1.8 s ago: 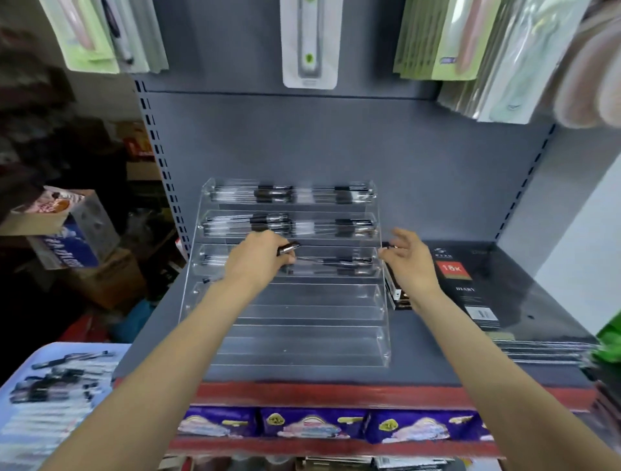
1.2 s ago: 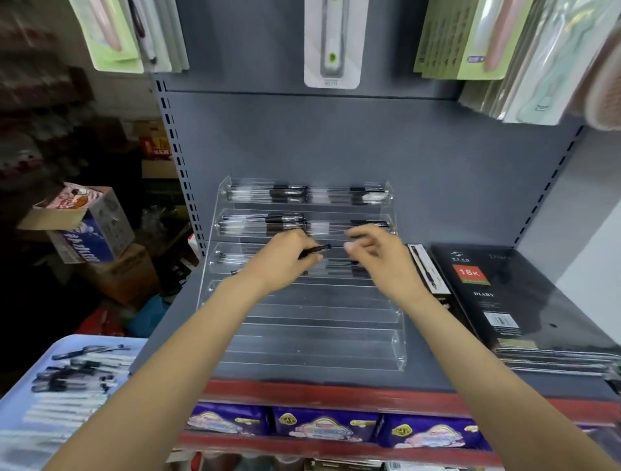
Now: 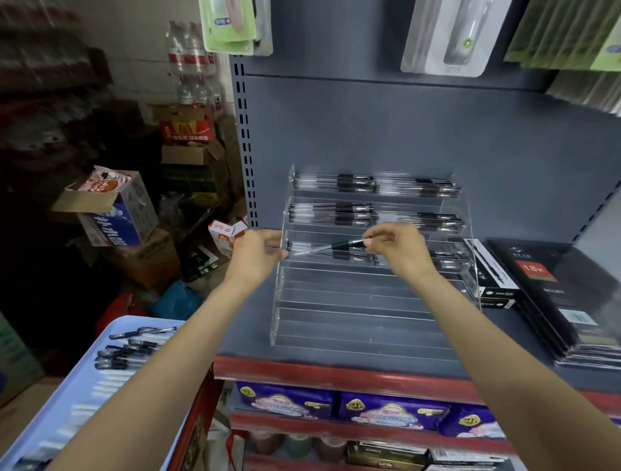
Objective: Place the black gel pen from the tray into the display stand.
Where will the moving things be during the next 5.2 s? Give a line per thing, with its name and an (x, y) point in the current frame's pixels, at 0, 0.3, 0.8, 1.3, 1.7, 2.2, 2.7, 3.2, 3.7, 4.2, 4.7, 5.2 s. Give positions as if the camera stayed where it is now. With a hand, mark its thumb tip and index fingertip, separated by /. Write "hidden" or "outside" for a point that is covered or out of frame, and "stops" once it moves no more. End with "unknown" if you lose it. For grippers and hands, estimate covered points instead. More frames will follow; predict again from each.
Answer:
black gel pen: hidden hidden hidden hidden hidden hidden (77, 460) (100, 412) (112, 362) (349, 248) (423, 246) hidden
black gel pen: hidden hidden hidden hidden hidden hidden hidden (42, 466) (28, 348) (271, 276) (354, 245) (371, 241)
left hand: (289, 251)/(286, 229) (288, 251)/(283, 229) (285, 248)/(280, 233) (100, 367)/(111, 360) outside/(51, 447) outside/(42, 453) outside/(18, 464) (27, 462)/(29, 459) (33, 334)/(34, 341) (305, 284)/(300, 283) (381, 239)/(378, 243) (393, 241)/(389, 241)
right hand: (367, 240)/(363, 238) (364, 245)/(357, 248) (341, 245)/(332, 242) (160, 359)/(154, 354) (97, 454)/(105, 429) (110, 457)/(106, 449) (110, 467)/(100, 455) (97, 442)/(105, 441) (88, 389)/(92, 379) (311, 274)/(319, 275) (473, 247)/(486, 231) (469, 251)/(474, 229)

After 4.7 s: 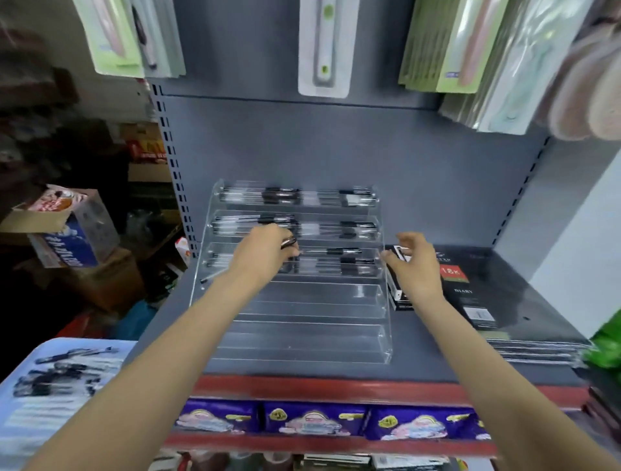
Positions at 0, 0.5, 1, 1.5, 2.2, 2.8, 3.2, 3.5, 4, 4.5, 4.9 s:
black gel pen: (267, 253) (290, 249) (331, 248) (343, 251) (350, 258) hidden hidden hidden hidden hidden hidden
black gel pen: hidden hidden hidden hidden hidden hidden (69, 353) (69, 353) (70, 351) (46, 347) (112, 272)
black gel pen: hidden hidden hidden hidden hidden hidden hidden hidden (62, 373) (6, 311) (72, 239)
left hand: (295, 247)/(294, 250) (312, 249)/(311, 249) (348, 252)/(338, 247) (316, 249)/(319, 248) (332, 251)/(332, 247) (66, 336)/(71, 330) outside (32, 382)/(40, 355) (42, 373)/(53, 356) (29, 314)/(43, 325) (99, 264)/(77, 278)
right hand: (382, 251)/(396, 236) (381, 255)/(389, 235) (345, 235)/(346, 234) (383, 241)/(393, 226) (380, 250)/(381, 233) (95, 328)/(94, 319) (45, 387)/(62, 364) (88, 358)/(97, 339) (100, 348)/(102, 351) (32, 338)/(42, 356) (113, 287)/(119, 300)

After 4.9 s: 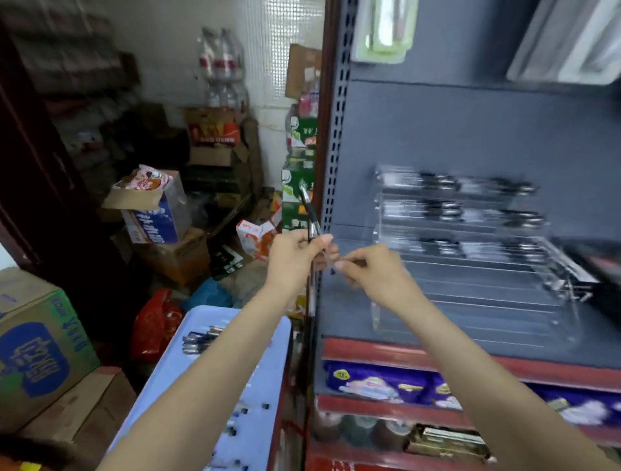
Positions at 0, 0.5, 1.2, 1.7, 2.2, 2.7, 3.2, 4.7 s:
black gel pen: (323, 248) (508, 238) (526, 246) hidden hidden hidden hidden hidden
black gel pen: (311, 216) (481, 246) (467, 234) (505, 230) (522, 242) (510, 247) hidden hidden
left hand: (329, 239)/(326, 251) (504, 255)/(491, 260) (499, 245)/(497, 241) (527, 234)/(520, 217) (493, 238)/(491, 234) (487, 247)/(487, 239) (475, 235)/(475, 225) (199, 356)/(198, 334)
right hand: (337, 261)/(337, 273) (533, 221)/(538, 222) (558, 235)/(560, 224) (548, 228)/(550, 227) (559, 239)/(556, 235) (539, 251)/(527, 238) (519, 243)/(511, 230) (237, 338)/(241, 334)

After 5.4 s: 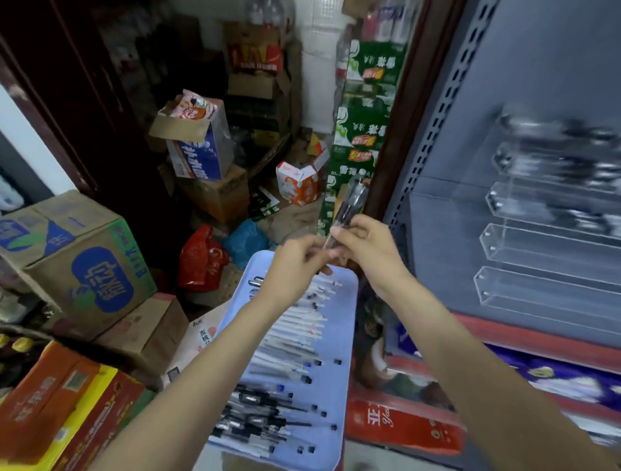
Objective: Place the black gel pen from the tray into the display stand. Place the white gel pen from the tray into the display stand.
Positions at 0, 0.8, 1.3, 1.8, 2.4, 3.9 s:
black gel pen: (347, 214) outside (594, 199) (581, 211) hidden hidden
black gel pen: (340, 218) outside (546, 170) (573, 185) (573, 203) hidden
left hand: (337, 251)/(333, 253) (588, 211)/(582, 214) (527, 191)/(515, 192) (543, 192)/(534, 184) (521, 207)/(509, 176) (366, 247)/(371, 243)
right hand: (331, 230)/(341, 238) outside (608, 195)/(610, 194) outside outside/(619, 198) (422, 235)/(405, 230)

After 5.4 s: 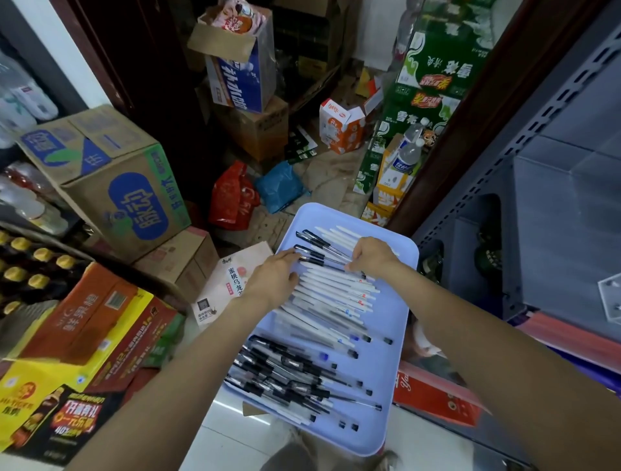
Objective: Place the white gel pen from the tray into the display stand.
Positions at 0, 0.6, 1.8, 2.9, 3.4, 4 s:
black gel pen: (325, 248) (327, 240) outside outside hidden hidden
black gel pen: (320, 258) (325, 259) outside outside outside outside
left hand: (293, 270)/(299, 248) (297, 252)/(301, 243) outside outside outside outside
right hand: (345, 268)/(360, 268) (355, 252)/(365, 266) outside outside outside outside

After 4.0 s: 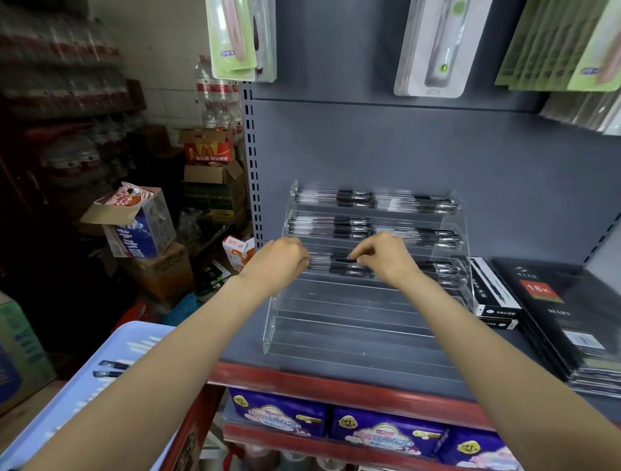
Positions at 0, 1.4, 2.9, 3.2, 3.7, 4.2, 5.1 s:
black gel pen: (123, 366) (123, 366) (138, 310) (251, 290) (323, 286) (318, 296) (314, 296)
black gel pen: (116, 375) (116, 375) (122, 300) (238, 290) (266, 272) (288, 284) (315, 294)
left hand: (306, 254)/(307, 256) (73, 387)/(94, 359) (138, 305)/(143, 315) (237, 302)/(231, 312) (253, 279)/(262, 259) (275, 286)/(279, 280) (273, 290)/(271, 273)
right hand: (363, 256)/(351, 256) (147, 368)/(145, 367) (146, 315)/(159, 312) (254, 283)/(248, 272) (356, 282)/(351, 278) (347, 297)/(344, 297) (352, 297)/(350, 295)

